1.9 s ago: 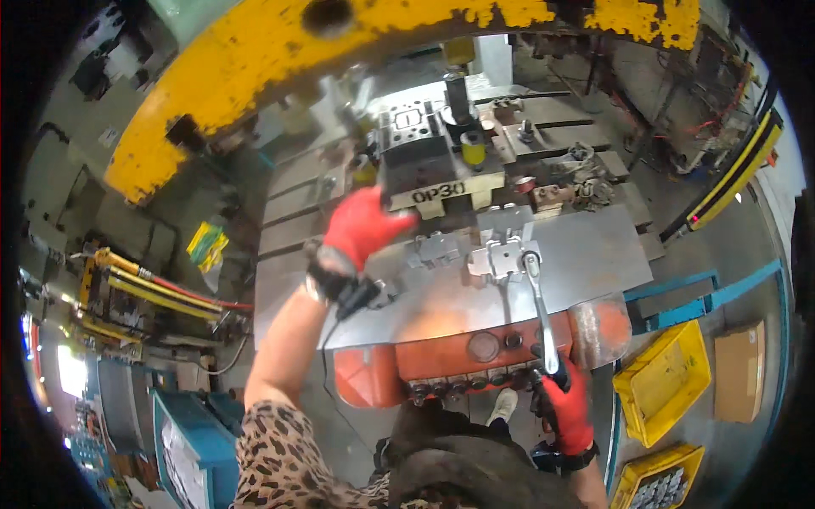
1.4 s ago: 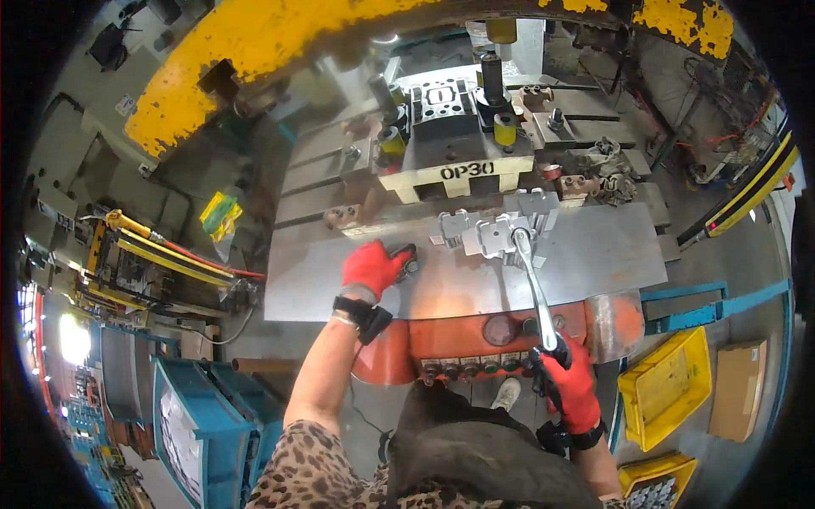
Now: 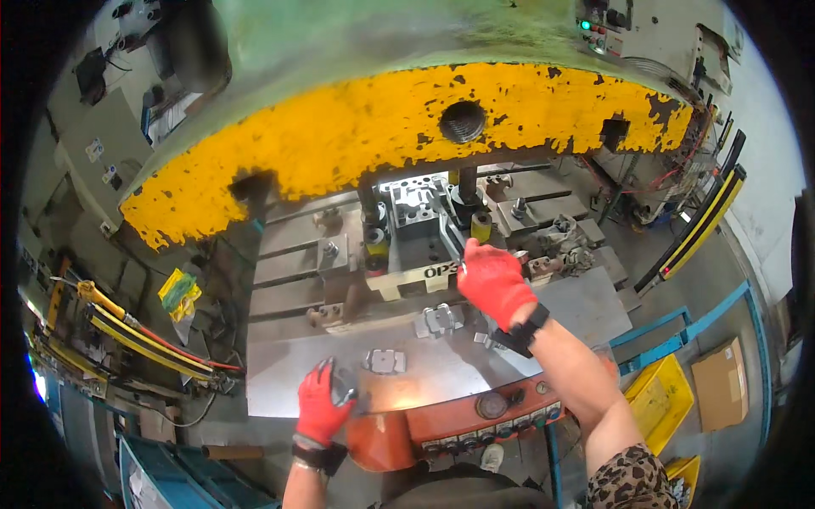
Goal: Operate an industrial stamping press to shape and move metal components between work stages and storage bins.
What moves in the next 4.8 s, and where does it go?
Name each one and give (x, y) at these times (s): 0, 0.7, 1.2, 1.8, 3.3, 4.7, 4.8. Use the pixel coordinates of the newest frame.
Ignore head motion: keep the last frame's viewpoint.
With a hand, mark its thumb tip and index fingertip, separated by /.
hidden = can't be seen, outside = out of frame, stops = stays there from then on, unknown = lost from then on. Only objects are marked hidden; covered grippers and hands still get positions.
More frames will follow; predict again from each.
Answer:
long metal pickup tool with black grip: (451, 232) hidden hidden hidden (511, 368) (463, 225) (462, 225)
stamped metal plate: (415, 197) (408, 193) (408, 193) hidden hidden (400, 358) (401, 357)
stamped metal plate: (438, 321) (438, 321) (438, 321) (438, 321) (458, 321) (423, 193) (421, 195)
left hand: (353, 398)/(330, 362) (375, 437)/(364, 421) (378, 429)/(366, 414) (381, 432)/(367, 417) (441, 181)/(419, 176) (410, 355)/(380, 349) (410, 356)/(379, 345)
right hand: (468, 267)/(476, 257) (593, 389)/(590, 387) (585, 379)/(584, 370) (590, 378)/(585, 375) (521, 425)/(523, 398) (467, 259)/(466, 254) (462, 251)/(461, 250)

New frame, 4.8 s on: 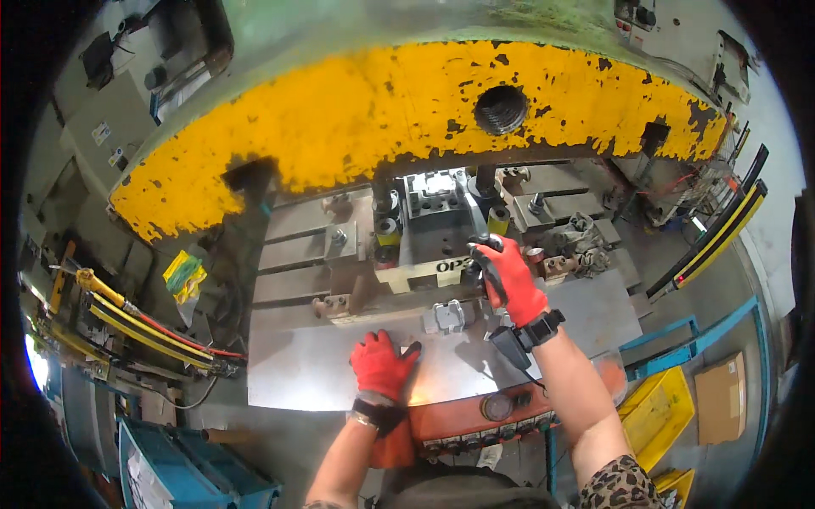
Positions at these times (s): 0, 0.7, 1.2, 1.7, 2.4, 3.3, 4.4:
long metal pickup tool with black grip: (479, 219) (476, 218) hidden hidden hidden (604, 408) (489, 348)
stamped metal plate: (407, 351) (387, 353) (387, 353) (387, 353) (387, 353) hidden hidden
stamped metal plate: (436, 185) (428, 185) (424, 184) (424, 184) hidden hidden (401, 343)
left hand: (417, 352)/(385, 338) (363, 383)/(333, 363) (372, 426)/(365, 416) (367, 422)/(362, 417) (363, 431)/(358, 429) (458, 174)/(438, 169) (407, 344)/(373, 318)
right hand: (477, 247)/(476, 245) (496, 261)/(502, 252) (603, 409)/(607, 398) (594, 385)/(591, 377) (600, 392)/(595, 387) (576, 448)/(591, 436) (498, 396)/(498, 388)

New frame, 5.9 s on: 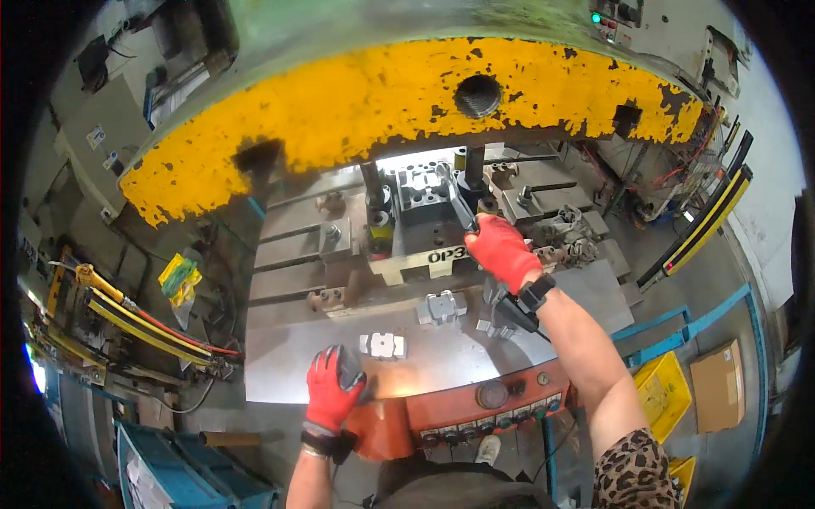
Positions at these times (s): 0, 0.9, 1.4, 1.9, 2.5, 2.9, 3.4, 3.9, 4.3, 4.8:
long metal pickup tool with black grip: (458, 204) hidden hidden hidden hidden hidden (636, 378) (588, 327) (478, 332) (500, 285)
stamped metal plate: (422, 181) (426, 181) (426, 181) (426, 181) (426, 181) (433, 176) (413, 259) (392, 345) stops
stamped metal plate: (442, 307) (442, 307) (442, 307) (442, 307) (442, 307) (442, 307) (442, 307) (442, 307) (440, 308) (442, 246)
left hand: (361, 382)/(339, 348) (351, 421)/(347, 412) (338, 433)/(335, 420) (367, 420)/(365, 414) (330, 317)/(321, 306) (448, 176)/(411, 176) (445, 207)/(409, 195) (399, 346)/(365, 332) (402, 347)/(367, 333) (419, 324)/(394, 292)
right hand: (468, 233)/(477, 233) (591, 376)/(588, 370) (589, 368)/(583, 372) (594, 368)/(589, 365) (593, 365)/(589, 359) (592, 379)/(587, 374) (618, 405)/(622, 400) (580, 385)/(583, 362) (500, 371)/(501, 355) (520, 333)/(508, 323)

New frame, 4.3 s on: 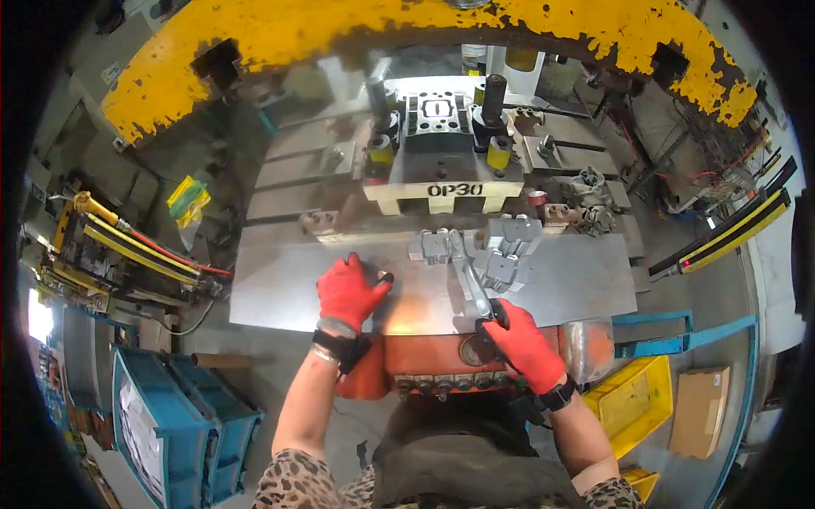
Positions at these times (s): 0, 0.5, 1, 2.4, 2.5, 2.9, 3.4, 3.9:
long metal pickup tool with black grip: (470, 280) (499, 232) (485, 141) (631, 354) (614, 370) hidden hidden hidden
stamped metal plate: (436, 247) (445, 181) (438, 108) stops
left hand: (389, 282)/(356, 262) (408, 260)/(386, 221) (362, 306)/(338, 274) (317, 372)/(314, 362) (334, 372)/(336, 364) (351, 347)/(356, 344) (356, 349)/(360, 348) (317, 338)/(304, 338)
right hand: (485, 327)/(490, 311) (511, 291)/(502, 276) (492, 165)/(490, 176) (602, 376)/(610, 367) (596, 382)/(598, 378) (585, 351)/(586, 340) stops

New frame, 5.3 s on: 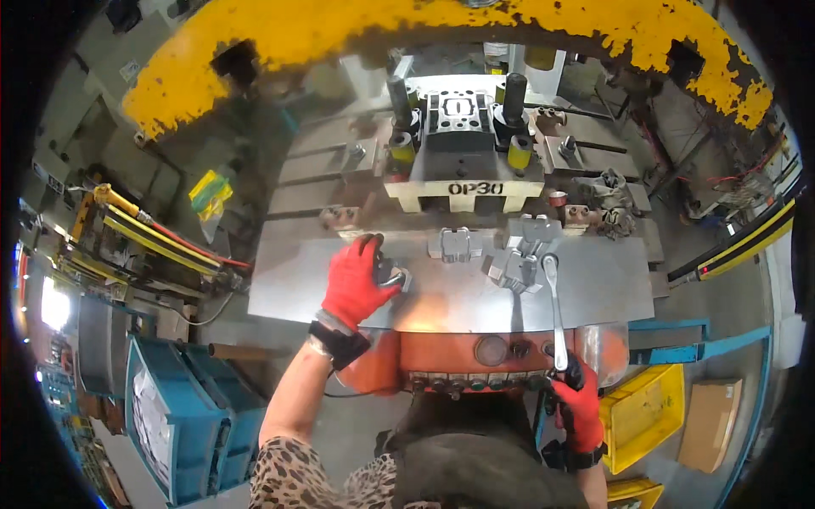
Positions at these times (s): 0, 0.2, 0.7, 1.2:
long metal pickup tool with black grip: (556, 318) (541, 307) (487, 280) (513, 205)
stamped metal plate: (455, 244) (455, 244) (455, 246) (460, 160)
left hand: (399, 280)/(382, 233) (399, 284)/(379, 244) (406, 285)/(378, 244) (392, 294)/(397, 253)
right hand: (553, 384)/(556, 353) (539, 373)/(539, 345) (495, 323)/(496, 319) (522, 283)/(518, 256)

